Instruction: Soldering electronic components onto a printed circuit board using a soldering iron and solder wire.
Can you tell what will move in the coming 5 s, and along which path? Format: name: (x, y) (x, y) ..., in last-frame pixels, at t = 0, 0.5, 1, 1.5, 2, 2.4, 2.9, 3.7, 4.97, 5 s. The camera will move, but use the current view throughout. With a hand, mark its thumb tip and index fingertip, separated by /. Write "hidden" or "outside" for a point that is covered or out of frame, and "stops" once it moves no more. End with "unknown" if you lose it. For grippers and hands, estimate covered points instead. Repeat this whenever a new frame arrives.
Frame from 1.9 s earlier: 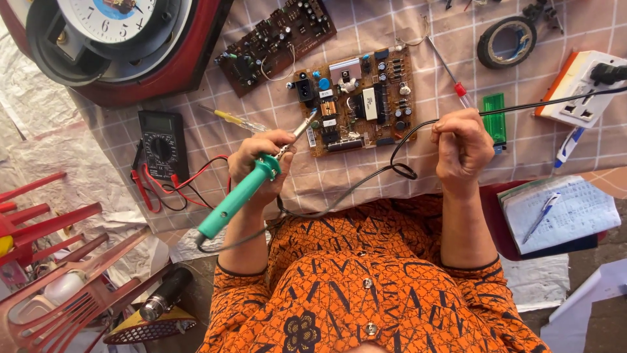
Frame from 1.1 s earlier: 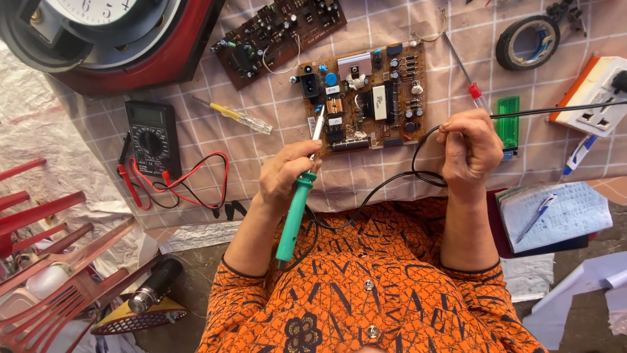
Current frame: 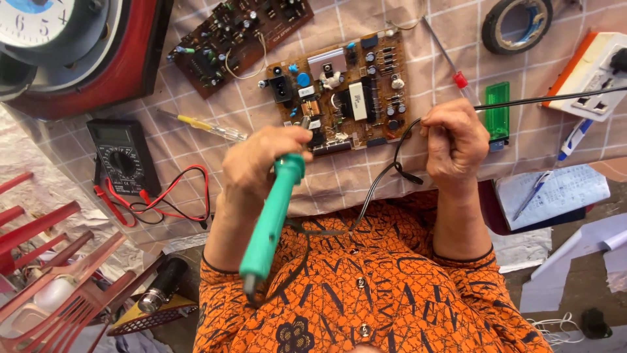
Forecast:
green-handled soldering iron: (280, 191) (266, 212) (224, 190) (237, 175) (222, 177) (225, 176) (257, 173) (275, 210) (408, 256) (411, 254)
left hand: (311, 158)/(306, 152) (295, 181)/(288, 180) (272, 164)/(259, 155) (291, 147)/(284, 135) (278, 153)/(261, 139) (279, 155)/(265, 141) (295, 158)/(289, 143) (303, 176)/(294, 176) (385, 228)/(392, 219) (387, 232)/(397, 220)
right hand: (431, 115)/(424, 124) (430, 113)/(421, 123) (432, 111)/(422, 120) (432, 113)/(422, 121) (430, 112)/(422, 122) (431, 111)/(423, 121) (432, 111)/(423, 120) (430, 113)/(422, 123) (418, 287)/(417, 270) (423, 289)/(423, 270)

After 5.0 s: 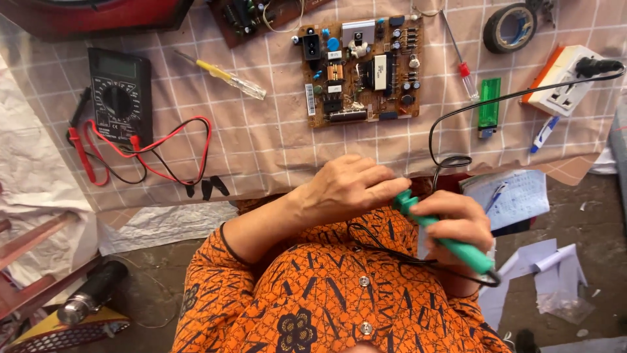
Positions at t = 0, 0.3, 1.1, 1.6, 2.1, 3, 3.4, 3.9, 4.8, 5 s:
green-handled soldering iron: (419, 214) (480, 165) (473, 63) stops
clear and yellow tester screwdriver: (221, 75) (221, 75) (221, 75) (221, 75) (221, 75) (222, 94) (271, 88) (290, 103) (341, 44) (341, 52)
light brown power supply circuit board: (362, 72) (362, 72) (362, 72) (360, 82) (347, 86) (346, 84) stops
left hand: (396, 195)/(407, 183) (326, 127)/(314, 96) (337, 125)/(318, 63) (328, 142)/(334, 57) (228, 93)/(235, 76) (244, 103)/(211, 73) (288, 100)/(269, 78) (300, 114)/(282, 98) (338, 60)/(327, 40) (343, 64)/(333, 49)
right hand: (429, 248)/(427, 232) (509, 183)/(510, 172) (477, 97)/(461, 89) (436, 121)/(416, 116) (381, 108)/(370, 88) (405, 116)/(402, 108) (405, 113)/(402, 103) (405, 111)/(399, 103) (410, 106)/(401, 99) (409, 112)/(399, 105)

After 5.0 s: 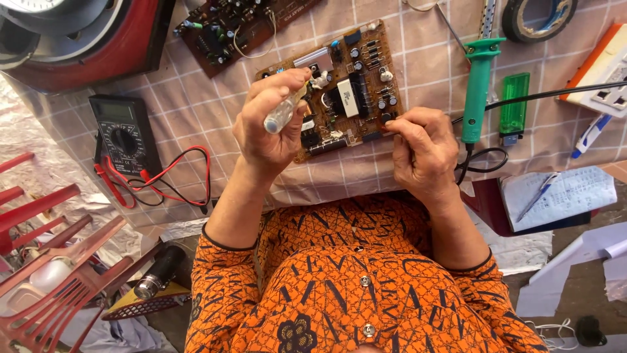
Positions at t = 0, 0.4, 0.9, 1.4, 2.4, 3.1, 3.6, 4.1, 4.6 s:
clear and yellow tester screwdriver: (293, 100) (300, 116) (293, 127) (317, 132) (310, 114) (296, 106) (311, 104) (313, 106) (310, 119)
left hand: (306, 103)/(289, 92) (310, 108)/(304, 105) (302, 125)/(298, 119) (330, 142)/(328, 123) (318, 147)/(328, 137) (308, 124)/(299, 111) (315, 120)/(305, 114) (317, 128)/(318, 111) (305, 136)/(262, 110)
right hand: (400, 133)/(388, 125) (399, 133)/(388, 125) (399, 130)/(388, 125) (400, 131)/(389, 127) (323, 178)/(330, 169) (384, 154)/(375, 155) (390, 154)/(379, 154) stops

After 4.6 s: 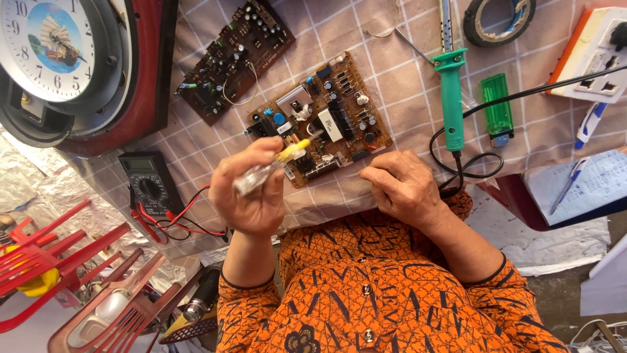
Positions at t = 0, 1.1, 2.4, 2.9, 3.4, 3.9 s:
clear and yellow tester screwdriver: (279, 160) (338, 126) (362, 114) (358, 124) hidden hidden
left hand: (280, 173)/(230, 163) (345, 132)/(335, 115) (371, 126)/(381, 118) (366, 139)/(372, 128) (373, 132)/(375, 120) (344, 154)/(363, 152)
right hand: (373, 173)/(361, 175) (377, 173)/(364, 175) (379, 175)/(364, 176) (375, 174)/(365, 175) (372, 179)/(369, 178) (370, 178)/(399, 131)

